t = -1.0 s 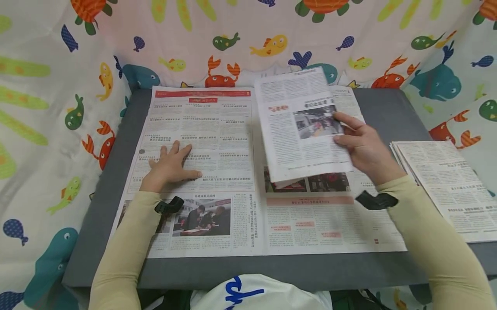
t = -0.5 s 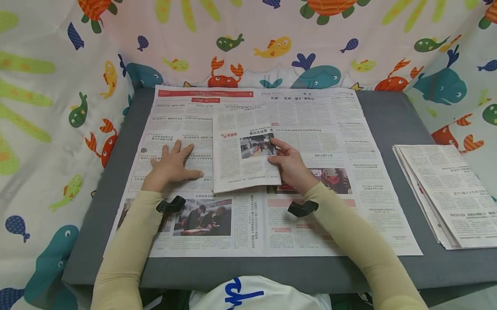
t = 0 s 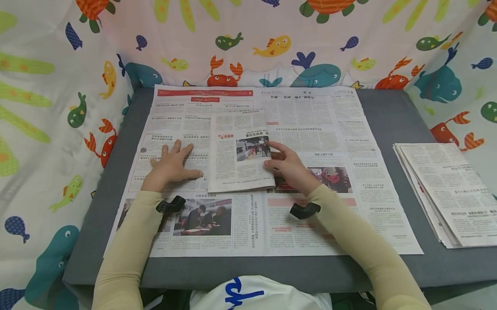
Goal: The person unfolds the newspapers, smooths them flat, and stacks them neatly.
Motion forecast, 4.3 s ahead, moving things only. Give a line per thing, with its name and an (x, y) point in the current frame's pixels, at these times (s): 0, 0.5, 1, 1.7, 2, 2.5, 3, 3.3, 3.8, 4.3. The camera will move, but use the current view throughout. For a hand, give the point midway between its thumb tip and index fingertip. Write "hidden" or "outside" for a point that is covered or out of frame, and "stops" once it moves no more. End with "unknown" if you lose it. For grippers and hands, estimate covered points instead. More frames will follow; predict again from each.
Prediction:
newspaper with colorful flower photos: (241, 149) (239, 150) (239, 149) (239, 151) (239, 151) (239, 150) (239, 148) (244, 144) (266, 147) (273, 147)
right hand: (267, 153) (268, 153) (229, 165) (216, 177) (216, 175) (223, 164) (248, 140) (274, 133) (305, 143) (330, 159)

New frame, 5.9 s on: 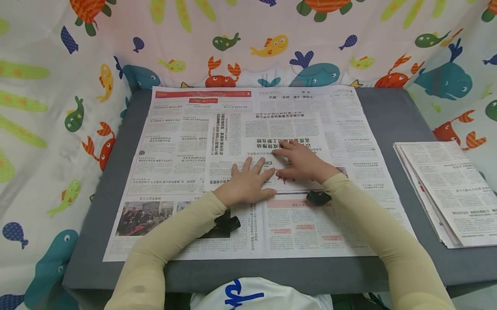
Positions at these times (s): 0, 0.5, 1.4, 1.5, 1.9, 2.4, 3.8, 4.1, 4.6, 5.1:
newspaper with colorful flower photos: (269, 150) (267, 149) (263, 152) stops
left hand: (278, 179) (269, 167) (263, 149) (262, 149) unknown
right hand: (276, 162) (277, 166) (254, 185) (255, 185) (257, 186) (257, 185) (221, 179) (221, 179) (231, 165) (269, 144)

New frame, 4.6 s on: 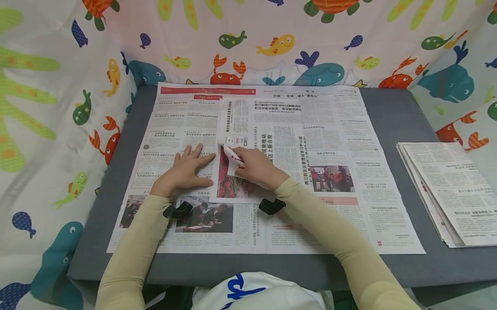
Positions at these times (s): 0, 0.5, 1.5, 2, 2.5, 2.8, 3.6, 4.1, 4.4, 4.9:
newspaper with colorful flower photos: (264, 148) (265, 146) (305, 145) (305, 147) (305, 149) (299, 152) (297, 152) (297, 153) (298, 152) (287, 157)
right hand: (235, 162) (274, 141) (363, 149) unknown

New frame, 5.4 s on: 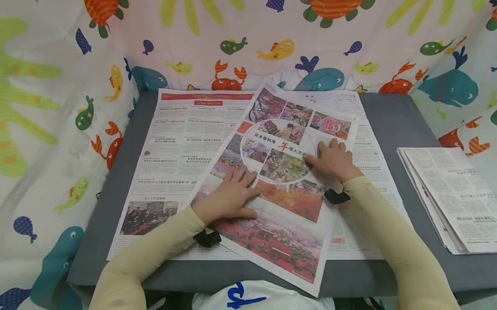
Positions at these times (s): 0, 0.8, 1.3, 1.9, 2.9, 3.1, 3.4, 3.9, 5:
newspaper with colorful flower photos: (276, 170) (267, 165) (264, 161) stops
right hand: (312, 153) (284, 136) (281, 132) (281, 131) (241, 148) (219, 169) unknown

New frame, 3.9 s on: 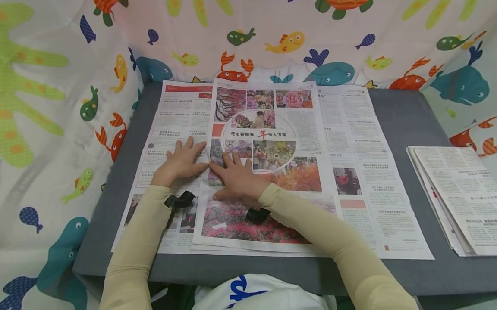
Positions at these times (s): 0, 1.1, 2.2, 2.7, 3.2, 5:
newspaper with colorful flower photos: (269, 156) (268, 157) (268, 157) (268, 159) (280, 157) hidden
left hand: (210, 152) (212, 154) (213, 152) (207, 153) (192, 154) unknown
right hand: (214, 178) (224, 167) (229, 160) (255, 135) (346, 109) unknown

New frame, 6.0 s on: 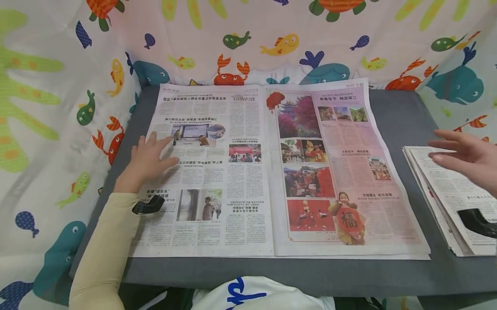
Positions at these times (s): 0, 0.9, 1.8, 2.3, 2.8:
left hand: (179, 148) (221, 151) unknown

